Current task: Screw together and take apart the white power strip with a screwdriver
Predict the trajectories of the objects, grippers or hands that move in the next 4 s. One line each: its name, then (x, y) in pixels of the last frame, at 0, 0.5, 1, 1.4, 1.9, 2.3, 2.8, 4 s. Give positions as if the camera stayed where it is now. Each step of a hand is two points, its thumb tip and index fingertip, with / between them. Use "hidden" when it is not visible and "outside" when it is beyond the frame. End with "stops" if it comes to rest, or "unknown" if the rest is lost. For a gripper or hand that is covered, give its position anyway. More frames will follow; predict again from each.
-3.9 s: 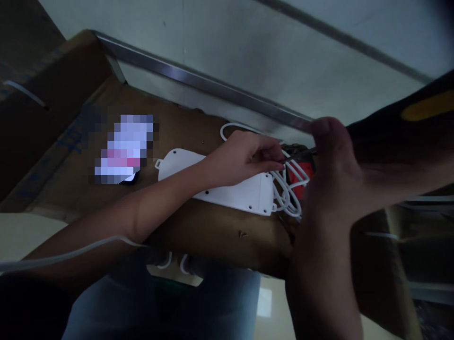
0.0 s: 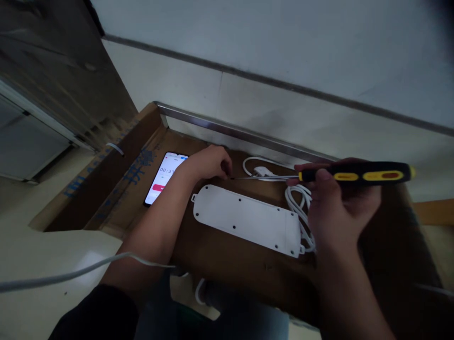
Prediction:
black and yellow screwdriver: (319, 175) (339, 176) (364, 177) (386, 178) (386, 176) (382, 176) (373, 175) (419, 188)
small dark screw: (232, 178) (240, 176) (260, 166) (263, 162) (265, 159) (267, 156) (272, 153) hidden
left hand: (222, 179)/(229, 176) (235, 177)/(237, 177) (258, 170)/(258, 165) (263, 168)/(259, 162) (267, 164)/(261, 159) (270, 161)/(263, 155) (274, 158)/(268, 151) (283, 197)/(277, 198)
right hand: (317, 172)/(329, 167) (346, 171)/(366, 171) unknown

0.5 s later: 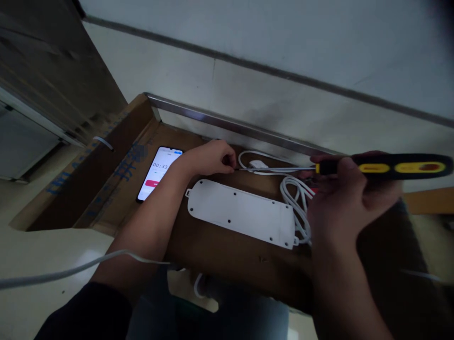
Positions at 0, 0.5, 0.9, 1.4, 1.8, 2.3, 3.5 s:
black and yellow screwdriver: (333, 167) (358, 167) (379, 167) (380, 166) (375, 166) (366, 165) (410, 177)
small dark screw: (236, 170) (255, 158) (257, 155) (260, 151) (262, 148) (267, 144) hidden
left hand: (230, 171)/(232, 171) (253, 162)/(253, 158) (257, 161)/(254, 155) (261, 156)/(256, 151) (264, 153)/(258, 147) (269, 150)/(262, 143) (278, 190)/(272, 191)

